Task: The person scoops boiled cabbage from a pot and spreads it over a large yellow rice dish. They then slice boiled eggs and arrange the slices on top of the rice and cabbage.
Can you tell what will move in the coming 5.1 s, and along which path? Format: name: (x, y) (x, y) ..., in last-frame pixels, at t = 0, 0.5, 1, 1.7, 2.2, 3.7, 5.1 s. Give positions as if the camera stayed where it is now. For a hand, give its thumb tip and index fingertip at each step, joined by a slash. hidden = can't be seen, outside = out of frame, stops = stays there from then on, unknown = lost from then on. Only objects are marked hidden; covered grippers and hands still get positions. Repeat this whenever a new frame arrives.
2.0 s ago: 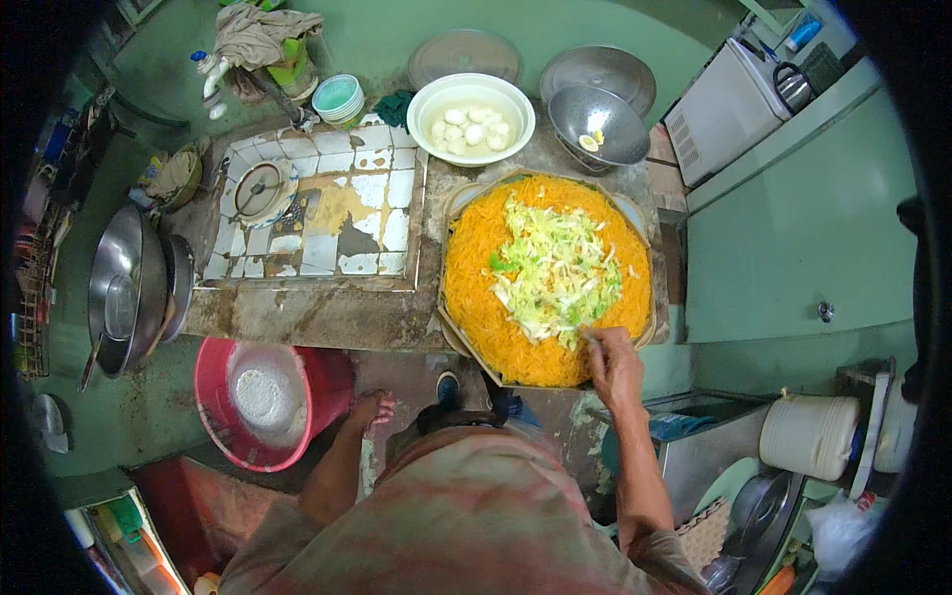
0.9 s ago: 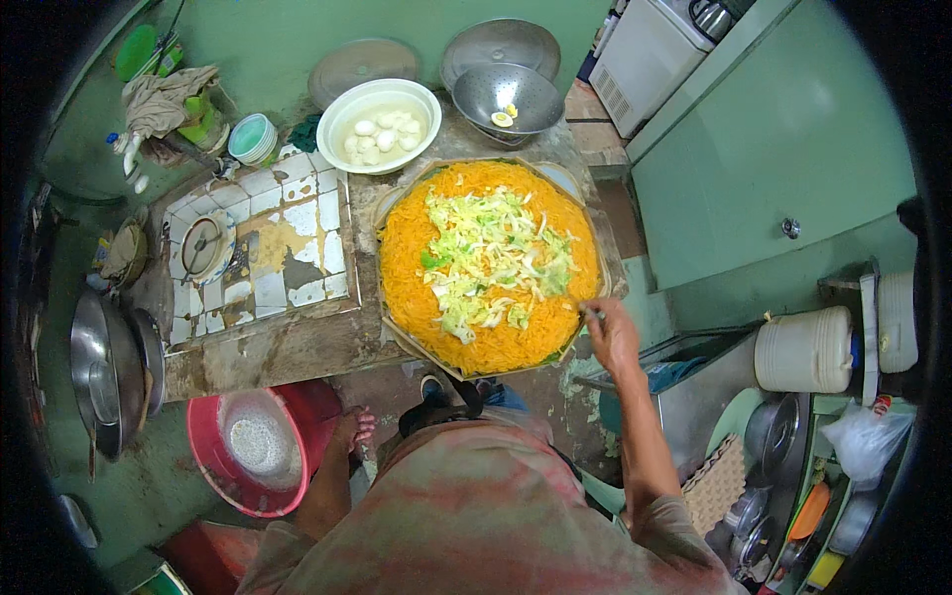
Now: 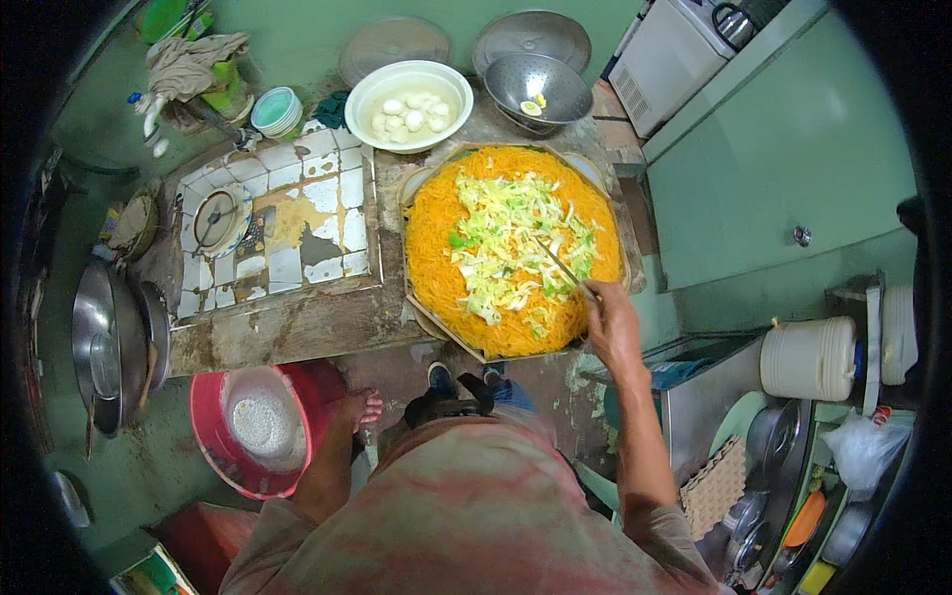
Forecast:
small knife: (567, 269) (490, 249) (492, 280) (581, 211) (599, 222) (577, 247) (615, 255)
left hand: (371, 390)/(376, 392) (368, 425)/(373, 427) (358, 400)/(367, 397) (384, 413)/(391, 413) (370, 383)/(378, 381) (395, 424)/(404, 421) (364, 376)/(371, 375)
right hand: (593, 304)/(591, 287) (513, 275)/(512, 259) (521, 299)/(519, 282) (592, 233)/(594, 228) (611, 243)/(612, 238) (610, 250)/(602, 243) (624, 273)/(624, 266)

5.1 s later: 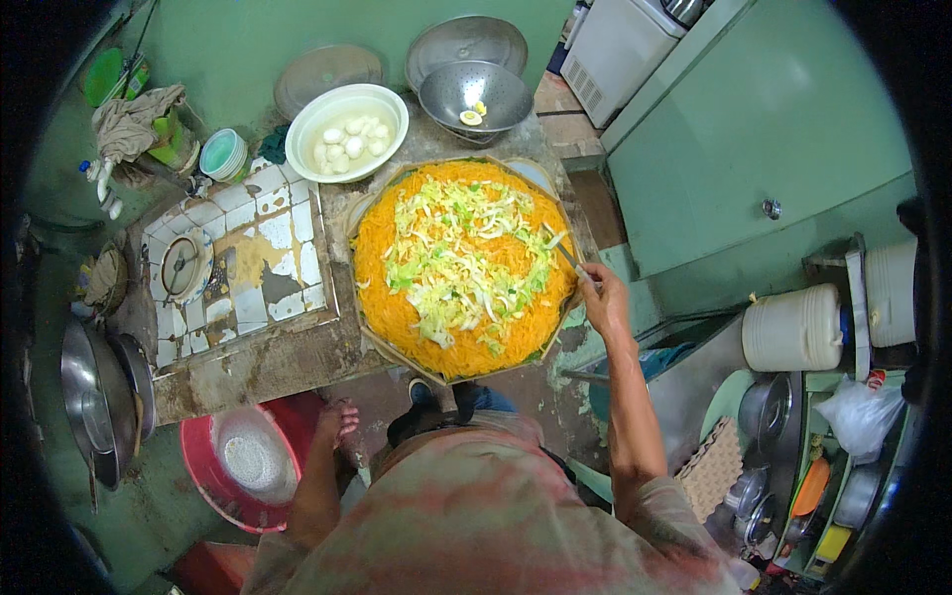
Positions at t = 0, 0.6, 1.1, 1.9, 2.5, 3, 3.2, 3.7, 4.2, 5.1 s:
small knife: (570, 259) (514, 292) (531, 272) (441, 351) (508, 353) (549, 313) (539, 322) (560, 292) (527, 254) (505, 182)
left hand: (341, 403)/(349, 401) (357, 441)/(366, 444) (337, 429)/(345, 430) (344, 436)/(352, 435) (344, 426)/(354, 426) (367, 426)/(374, 424) (382, 433)/(388, 432) (405, 453)/(410, 450) (401, 445)/(404, 441) (418, 473)/(424, 468)
right hand: (580, 276)/(581, 269) (543, 314)/(540, 298) (552, 295)/(552, 281) (470, 378)/(462, 359) (536, 383)/(531, 361) (578, 325)/(565, 313) (572, 326)/(558, 315) (595, 295)/(584, 285) (554, 265)/(548, 255) (530, 186)/(525, 180)

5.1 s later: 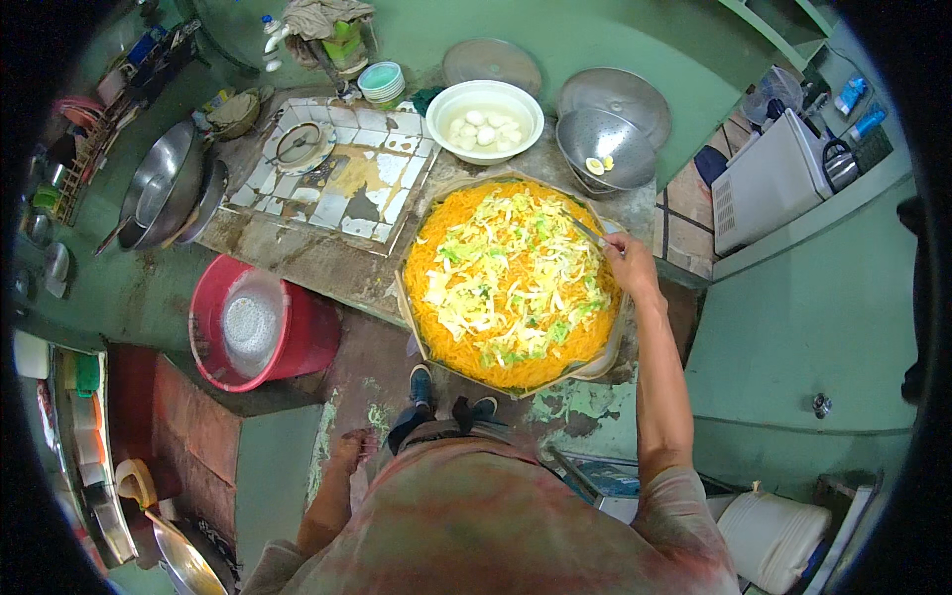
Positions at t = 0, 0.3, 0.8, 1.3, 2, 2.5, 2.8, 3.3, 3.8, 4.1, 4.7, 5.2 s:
small knife: (591, 234) (544, 237) (492, 228) (540, 235) (504, 240) (543, 347) (559, 288) (538, 316) (522, 310) (547, 332) (622, 400) (640, 385)
left hand: (363, 429)/(372, 430) (360, 440)/(368, 440) (358, 443)/(365, 442) (358, 434)/(366, 433) (354, 405)/(362, 405) (359, 440)/(366, 440) (349, 376)/(355, 379) (353, 420)/(356, 424) (343, 313)/(345, 322) (490, 182)/(502, 178) (597, 170)/(588, 159) (600, 176)/(600, 165)
right hand: (609, 248)/(609, 242) (571, 252)/(568, 241) (526, 232)/(521, 224) (565, 245)/(564, 238) (529, 252)/(524, 241) (566, 365)/(561, 351) (592, 317)/(589, 301) (561, 350)/(562, 332) (536, 349)/(543, 333) (539, 365)/(552, 353) (611, 419)/(618, 415) (627, 407)/(641, 400)

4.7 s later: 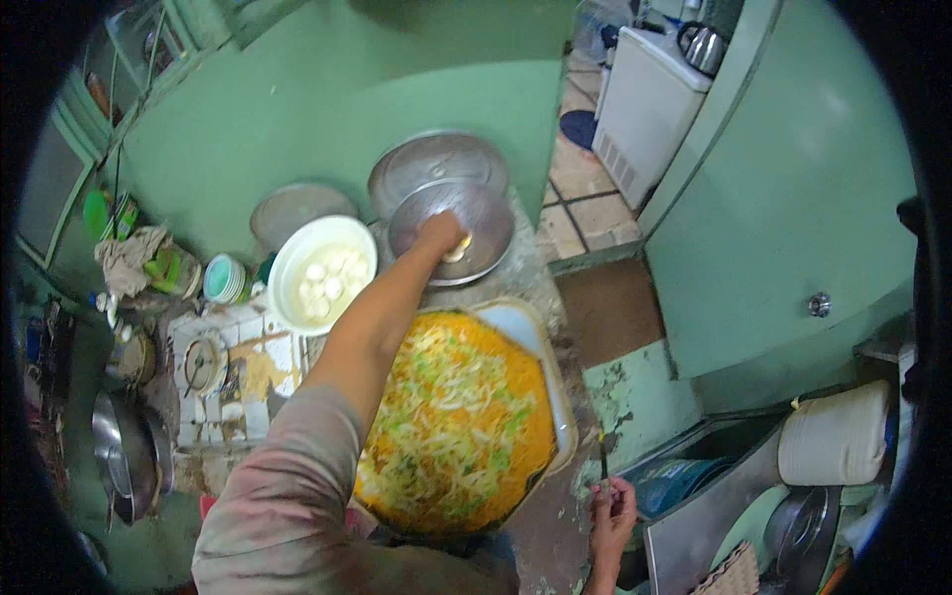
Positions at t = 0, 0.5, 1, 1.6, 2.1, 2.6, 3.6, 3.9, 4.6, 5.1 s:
small knife: (604, 469) (614, 446) (572, 466) (520, 520) (449, 542) (432, 557) (448, 516) (435, 542) (429, 526) (402, 541)
boiled egg piece: (463, 242) (465, 243) (408, 358) (317, 480) (401, 510) (427, 520) (430, 506) (424, 510) (411, 502) (393, 509)
left hand: (464, 237)/(450, 229) (468, 244)/(463, 232) (400, 353)/(420, 338) (313, 483)/(327, 464) (392, 512)/(408, 491) (419, 518)/(433, 501) (425, 503)/(436, 491) (418, 505)/(429, 492) (406, 499)/(416, 486) (384, 501)/(397, 493)
right hand: (600, 493)/(608, 483) (611, 475)/(623, 458) (560, 499)/(572, 486) (510, 544)/(527, 522) (455, 565)/(461, 548) (442, 578)/(445, 564) (459, 542)/(456, 530) (440, 564)/(441, 550) (437, 544)/(431, 532) (407, 554)/(410, 541)

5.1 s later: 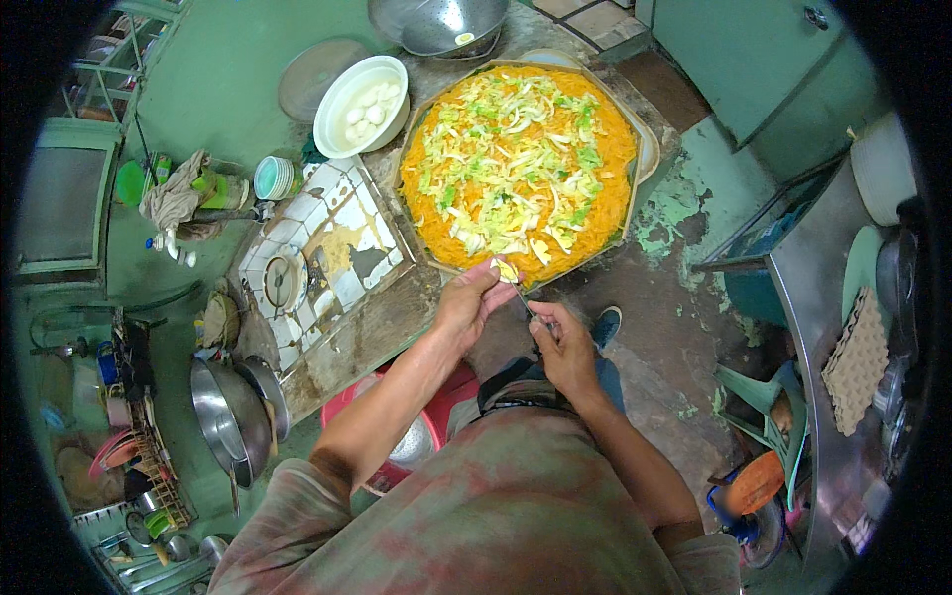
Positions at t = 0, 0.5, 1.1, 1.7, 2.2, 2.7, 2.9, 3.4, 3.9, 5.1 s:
small knife: (527, 308) (504, 301) (490, 294) (649, 236) (642, 261) (645, 261) (649, 247) (628, 89) (609, 37) (636, 189)
boiled egg piece: (506, 271) (486, 266) (473, 254) hidden hidden hidden hidden hidden hidden hidden
larger boiled egg piece: (464, 39) (464, 39) (464, 39) (464, 39) (464, 39) (464, 39) (464, 39) (464, 39) (464, 39) (551, 183)
left hand: (494, 269)/(505, 259) (481, 260)/(490, 253) (470, 263)/(476, 255) (414, 232)/(396, 228) (401, 132)/(414, 145) (431, 115)/(432, 113) (430, 130)/(433, 125) (407, 216)/(420, 217) (412, 164)/(401, 163) (541, 152)/(543, 145)
right hand: (537, 323)/(535, 306) (515, 327)/(512, 312) (506, 310)/(496, 299) (637, 274)/(628, 262) (635, 264)/(631, 250) (638, 265)/(633, 251) (642, 255)/(636, 244) (630, 111)/(627, 117) (610, 56)/(602, 63) (657, 198)/(647, 186)

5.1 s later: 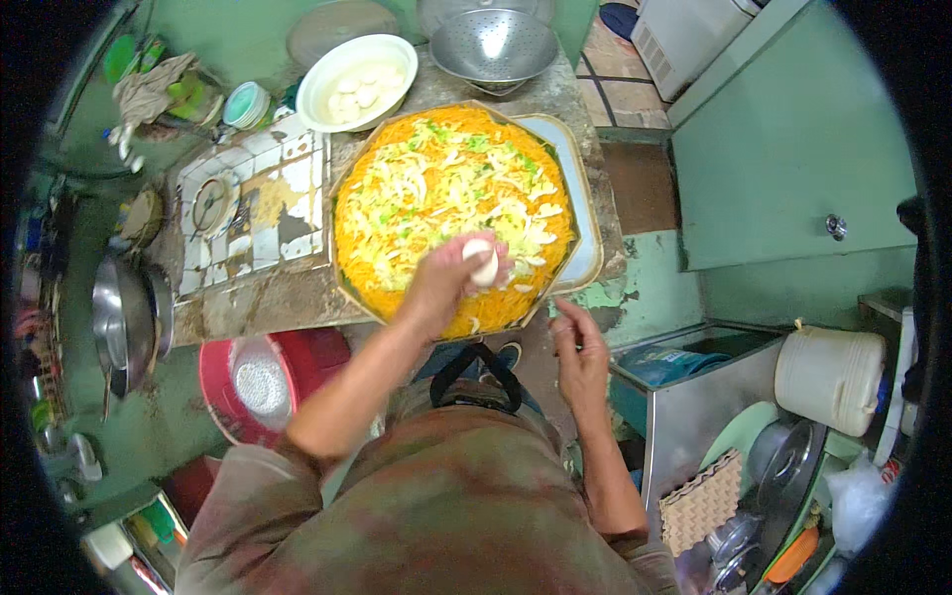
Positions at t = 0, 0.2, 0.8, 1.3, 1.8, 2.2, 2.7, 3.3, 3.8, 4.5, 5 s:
small knife: (553, 305) (493, 340) (498, 331) (491, 342) (480, 323) (454, 349) (427, 353) (411, 336) (384, 328) (353, 313) (347, 293)
larger boiled egg piece: (480, 262) (473, 311) (472, 309) (468, 309) (454, 308) (433, 320) (414, 320) (397, 304) (376, 289) (354, 271) (344, 260)
left hand: (485, 233)/(493, 222) (471, 311)/(477, 288) (469, 307)/(479, 292) (464, 306)/(471, 289) (449, 303)/(457, 288) (429, 315)/(439, 302) (412, 314)/(423, 302) (399, 301)/(409, 289) (377, 287)/(387, 271) (355, 268)/(368, 258) (343, 262)/(358, 250)
right hand: (567, 324)/(565, 305) (511, 367)/(508, 346) (512, 354)/(509, 337) (500, 369)/(497, 352) (493, 346)/(486, 336) (462, 372)/(463, 355) (430, 378)/(437, 358) (411, 366)/(415, 349) (383, 352)/(385, 336) (347, 334)/(356, 319) (346, 329)/(351, 312)

